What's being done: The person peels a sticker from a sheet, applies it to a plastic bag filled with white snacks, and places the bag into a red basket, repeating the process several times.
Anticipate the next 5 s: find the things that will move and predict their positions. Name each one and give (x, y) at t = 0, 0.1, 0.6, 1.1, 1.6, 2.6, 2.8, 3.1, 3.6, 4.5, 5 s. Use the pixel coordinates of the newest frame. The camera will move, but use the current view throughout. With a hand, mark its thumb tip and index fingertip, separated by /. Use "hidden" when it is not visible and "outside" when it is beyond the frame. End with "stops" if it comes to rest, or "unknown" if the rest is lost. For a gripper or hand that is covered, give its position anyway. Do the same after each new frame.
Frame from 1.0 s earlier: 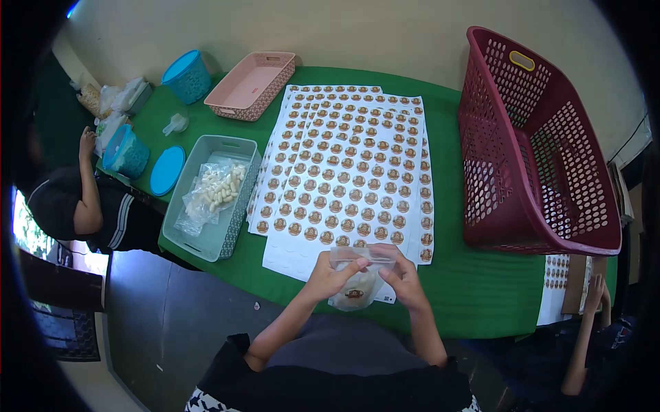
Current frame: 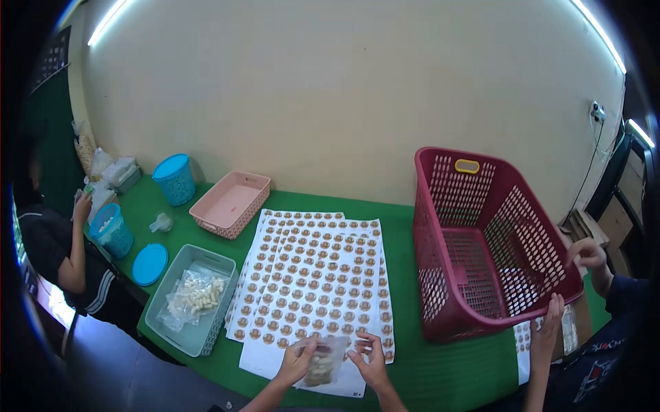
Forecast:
clear bag of white snacks: (323, 362) (327, 366) (328, 369) (348, 350) (355, 336) (328, 347) (330, 342) (520, 299) (503, 267) hidden hidden
left hand: (317, 346)/(322, 342) (324, 349)/(326, 351) (324, 341)/(327, 341) (340, 364)/(339, 355) (334, 356)/(327, 339) (330, 352)/(330, 348) (330, 355)/(330, 347) (309, 354)/(299, 330) (251, 327)/(244, 317) (186, 308)/(200, 312) (179, 304)/(182, 300)
right hand: (351, 351)/(357, 339) (345, 355)/(346, 345) (345, 350)/(341, 349) (373, 336)/(368, 331) (356, 346)/(354, 342) (334, 362)/(335, 348) (337, 367)/(342, 348) (505, 327)/(521, 305) (515, 273)/(534, 254) (321, 384)/(319, 378) (346, 375)/(348, 369)

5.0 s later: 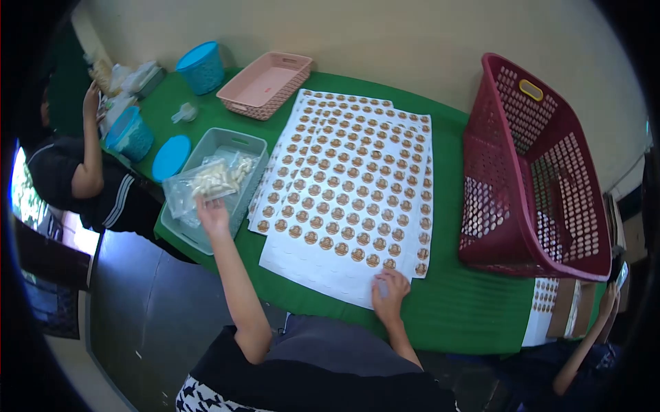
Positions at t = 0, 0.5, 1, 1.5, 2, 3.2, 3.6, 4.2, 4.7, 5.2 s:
clear bag of white snacks: (203, 184) (343, 241) (341, 242) (337, 241) (356, 258) (341, 244) (329, 242) (370, 270) (352, 282) (353, 291)
round brown sticker: (390, 264) (390, 264) (390, 264) (382, 269) (404, 267) (342, 252) (326, 255) (340, 274) (351, 288) (349, 300)
white sheet of round stickers: (348, 209) (348, 209) (348, 209) (348, 209) (348, 209) (348, 209) (351, 203) (364, 191) stops
left hand: (197, 195)/(201, 191) (319, 241)/(338, 234) (320, 239)/(342, 229) (315, 240)/(337, 229) (338, 250)/(355, 245) (343, 257)/(337, 238) (328, 243)/(333, 233) (366, 270)/(366, 268) (352, 254)/(354, 255) (358, 259)/(360, 264)
right hand: (375, 284)/(378, 279) (398, 264)/(401, 264) (396, 263)/(399, 263) (390, 269)/(393, 264) (420, 263)/(424, 260) (392, 277)/(400, 285) (373, 289)/(386, 292) (370, 272)/(365, 266) (353, 287)/(348, 281) (368, 265)/(358, 259)

